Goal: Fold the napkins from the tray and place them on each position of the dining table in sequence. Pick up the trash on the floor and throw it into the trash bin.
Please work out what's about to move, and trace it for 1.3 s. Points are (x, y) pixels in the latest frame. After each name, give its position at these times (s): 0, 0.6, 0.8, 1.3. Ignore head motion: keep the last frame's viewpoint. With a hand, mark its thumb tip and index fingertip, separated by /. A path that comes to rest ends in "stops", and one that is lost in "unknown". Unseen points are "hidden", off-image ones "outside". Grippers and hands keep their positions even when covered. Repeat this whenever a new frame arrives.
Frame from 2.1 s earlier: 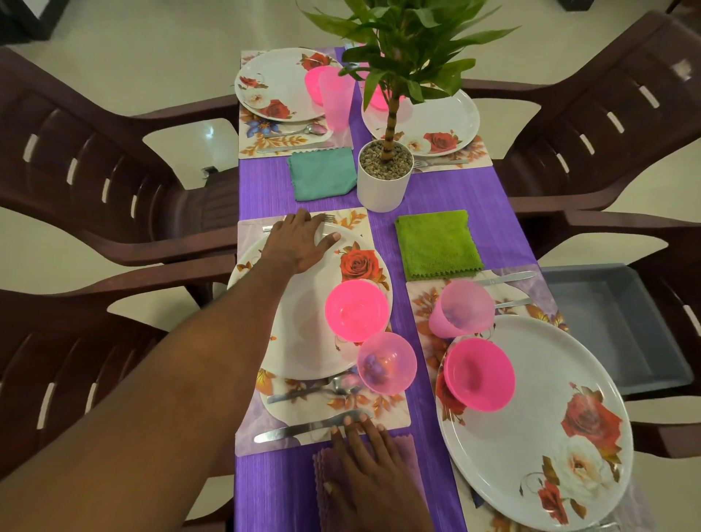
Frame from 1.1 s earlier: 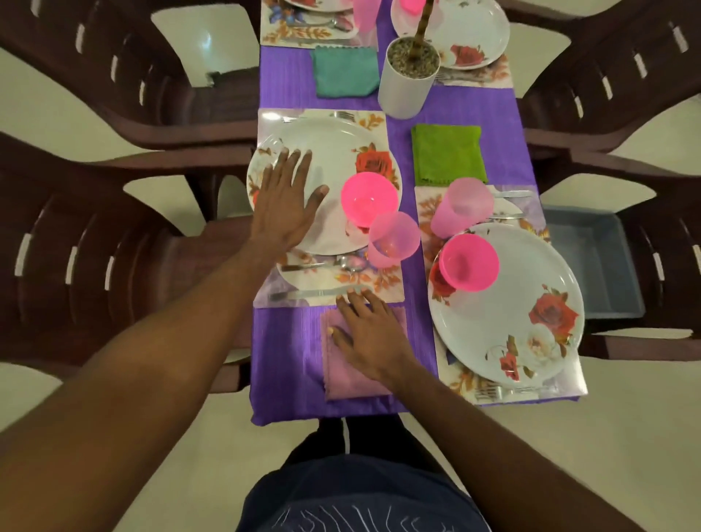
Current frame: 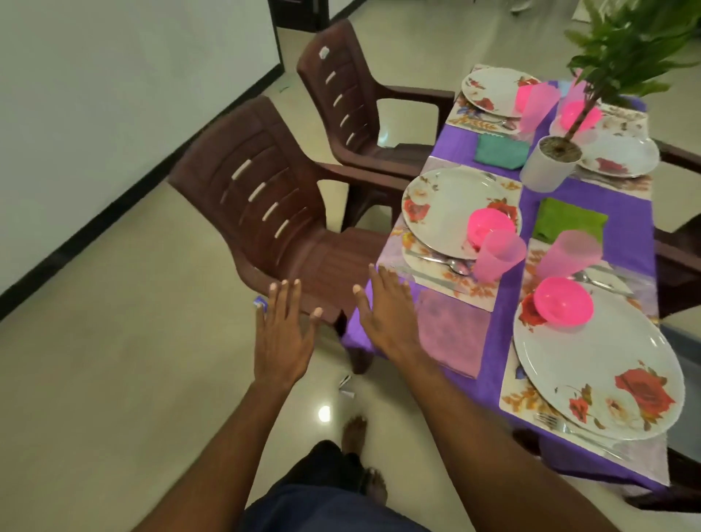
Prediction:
left hand: (314, 311)/(295, 283) (137, 339)/(116, 320) (86, 325)/(74, 306) (91, 270)/(93, 261)
right hand: (359, 287)/(372, 266) (191, 317)/(209, 292) (126, 319)/(147, 295) (136, 275)/(159, 266)

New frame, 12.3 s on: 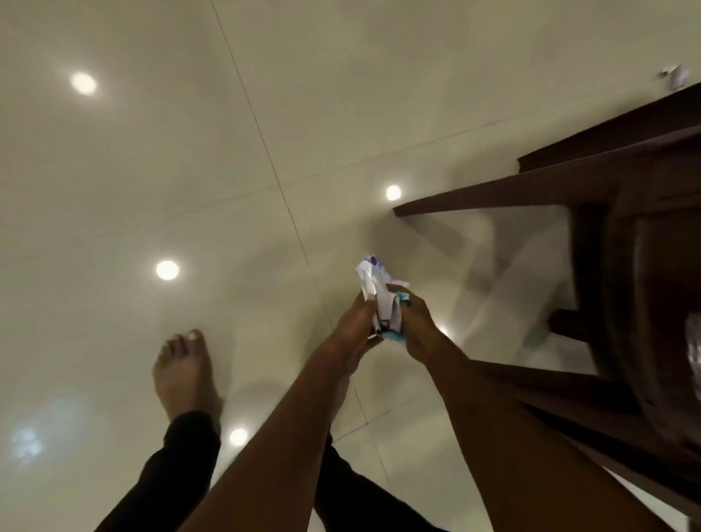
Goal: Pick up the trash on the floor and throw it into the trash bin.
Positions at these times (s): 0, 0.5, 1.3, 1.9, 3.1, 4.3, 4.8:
bunch of crumpled wrappers: hidden hidden hidden hidden outside (683, 47) outside

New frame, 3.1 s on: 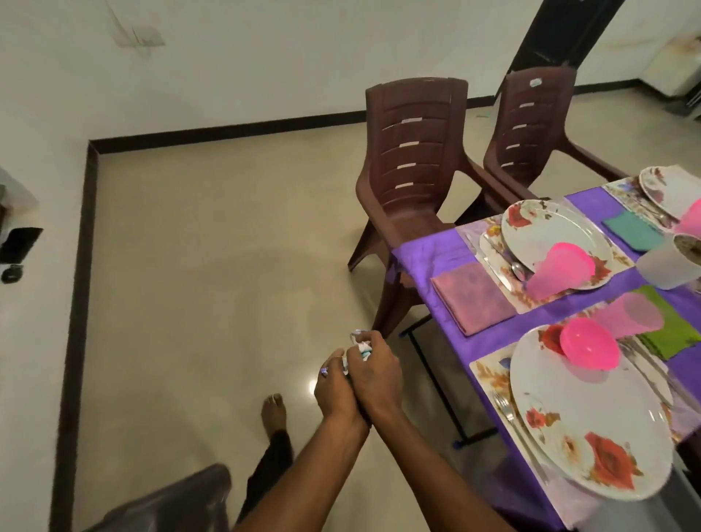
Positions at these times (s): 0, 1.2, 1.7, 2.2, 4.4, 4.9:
bunch of crumpled wrappers: (355, 356) (349, 345) (328, 336) hidden hidden hidden
left hand: (351, 356)/(361, 355) (343, 343)/(353, 347) (328, 321)/(336, 332) unknown
right hand: (354, 348)/(353, 342) (341, 335)/(344, 339) (331, 325)/(327, 337) unknown

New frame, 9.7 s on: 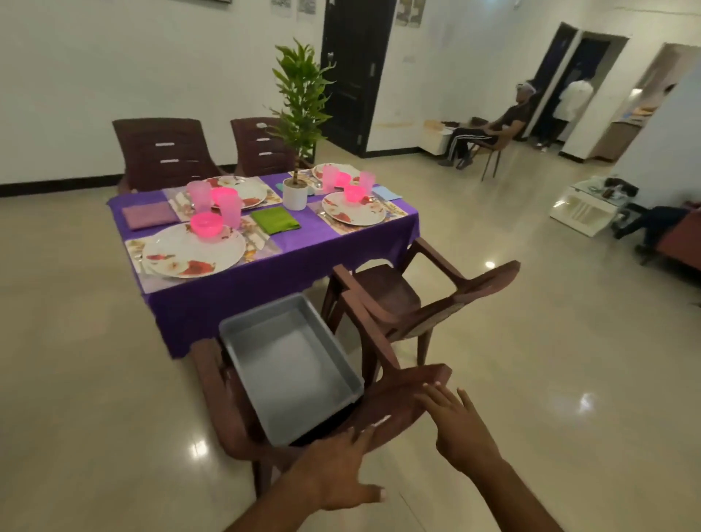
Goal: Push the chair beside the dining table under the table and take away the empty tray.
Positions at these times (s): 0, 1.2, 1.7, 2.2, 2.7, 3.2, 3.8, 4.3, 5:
brown plastic armchair: (416, 302) (416, 302) (416, 302) (416, 302) (429, 298) (433, 298) (473, 305) (481, 293) (510, 272)
left hand: (384, 487)/(377, 423) (384, 440)/(377, 417) (382, 441)/(377, 427) (453, 407)/(414, 380) (493, 304)/(482, 288) (476, 301)/(474, 301) (514, 318)/(508, 315) (502, 309)/(498, 308) (492, 323)/(457, 304)
right hand: (450, 427)/(417, 385) (440, 392)/(421, 388) (436, 391)/(422, 391) (476, 328)/(453, 303) (513, 286)/(494, 285) (501, 288)/(489, 290) (532, 307)/(517, 305) (524, 299)/(507, 298) (517, 309)/(482, 291)

